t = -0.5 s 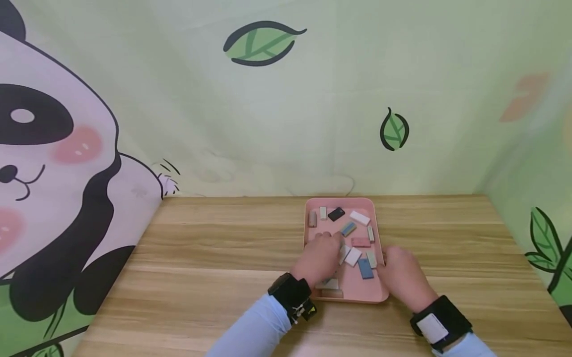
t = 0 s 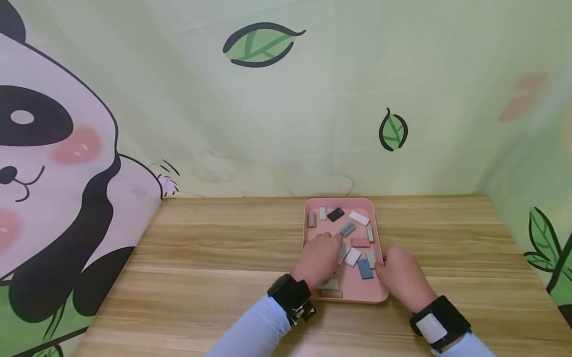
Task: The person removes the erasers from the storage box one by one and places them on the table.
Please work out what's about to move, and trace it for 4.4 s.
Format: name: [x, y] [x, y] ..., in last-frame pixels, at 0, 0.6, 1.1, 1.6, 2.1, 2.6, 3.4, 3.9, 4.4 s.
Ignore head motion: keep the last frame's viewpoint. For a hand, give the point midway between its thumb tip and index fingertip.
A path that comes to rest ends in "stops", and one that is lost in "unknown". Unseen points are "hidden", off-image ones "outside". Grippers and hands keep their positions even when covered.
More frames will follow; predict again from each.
light blue eraser: hidden [318, 223] [271, 222] [270, 227] stops
left hand: [332, 244] [315, 218] [270, 215] [268, 222] [269, 225] [286, 209] [335, 248] stops

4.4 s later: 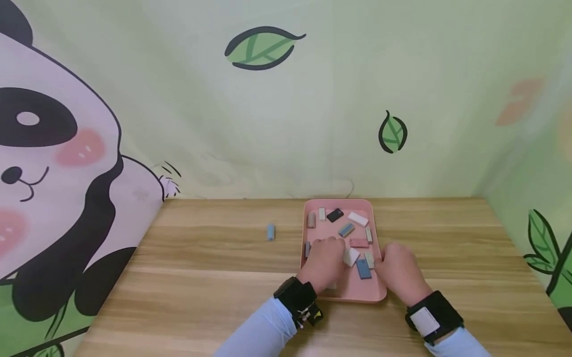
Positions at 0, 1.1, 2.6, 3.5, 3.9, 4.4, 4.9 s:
white eraser: hidden [302, 215] [256, 228] stops
left hand: [336, 250] [299, 215] [255, 225] [299, 208] [337, 228] [350, 251] [348, 256]

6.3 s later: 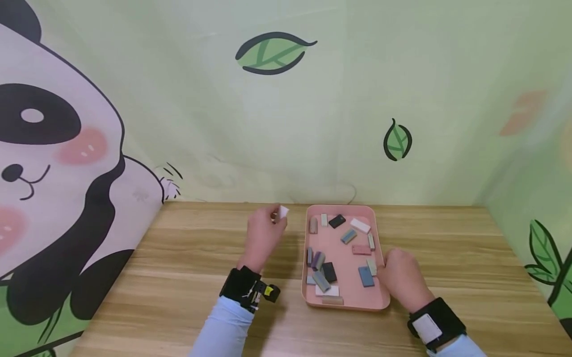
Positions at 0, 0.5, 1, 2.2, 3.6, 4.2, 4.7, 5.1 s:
white eraser: [283, 212] [244, 226] [243, 231] hidden [242, 237] stops
left hand: [281, 210] [245, 222] [244, 233] [260, 211] [321, 282] [320, 281] [319, 279] [318, 276]

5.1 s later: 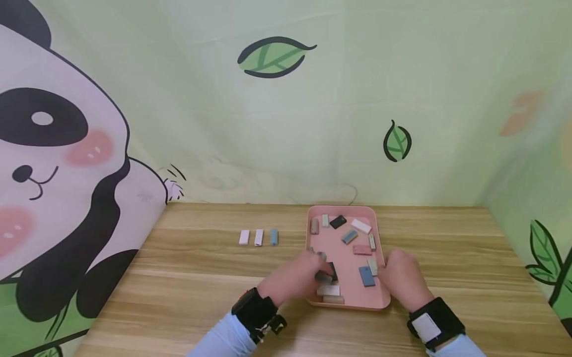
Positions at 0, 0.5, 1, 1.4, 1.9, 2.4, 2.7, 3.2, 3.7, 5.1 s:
gray-blue striped eraser: [323, 277] [289, 232] [230, 217] [228, 229] [230, 231] [232, 233] stops
left hand: [319, 276] [291, 229] [235, 212] [232, 223] [234, 226] [233, 222] [246, 209] [295, 214] [328, 247] [324, 276]

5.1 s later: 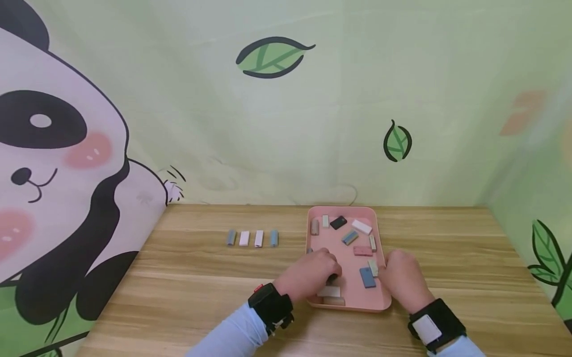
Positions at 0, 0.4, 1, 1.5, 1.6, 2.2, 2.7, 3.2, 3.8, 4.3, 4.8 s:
black eraser: [333, 278] [326, 262] [272, 220] [229, 217] [224, 217] [216, 229] [218, 232] stops
left hand: [324, 277] [322, 255] [275, 216] [236, 211] [229, 212] [221, 225] [221, 227] [232, 212] [300, 230] [321, 278] [329, 281]

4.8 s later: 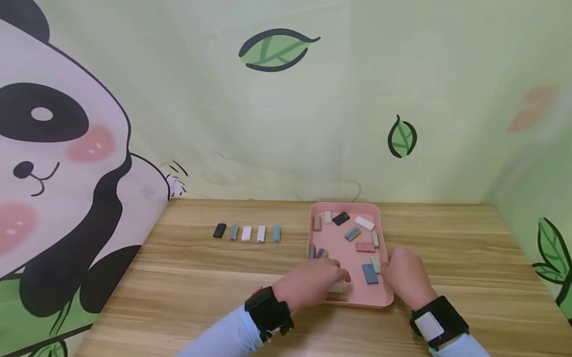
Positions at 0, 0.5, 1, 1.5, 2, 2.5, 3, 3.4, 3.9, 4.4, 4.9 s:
thin tan eraser: [336, 297] hidden hidden hidden [292, 239] [270, 244] [273, 247] [273, 249] [273, 251] stops
long white eraser: [334, 288] [353, 289] [360, 290] [346, 288] [332, 286] [332, 286] [332, 286] [332, 286] [332, 286] hidden hidden
left hand: [331, 277] [346, 280] [353, 284] [349, 275] [295, 235] [270, 240] [271, 244] [274, 237] [314, 239] [345, 260] [363, 273]

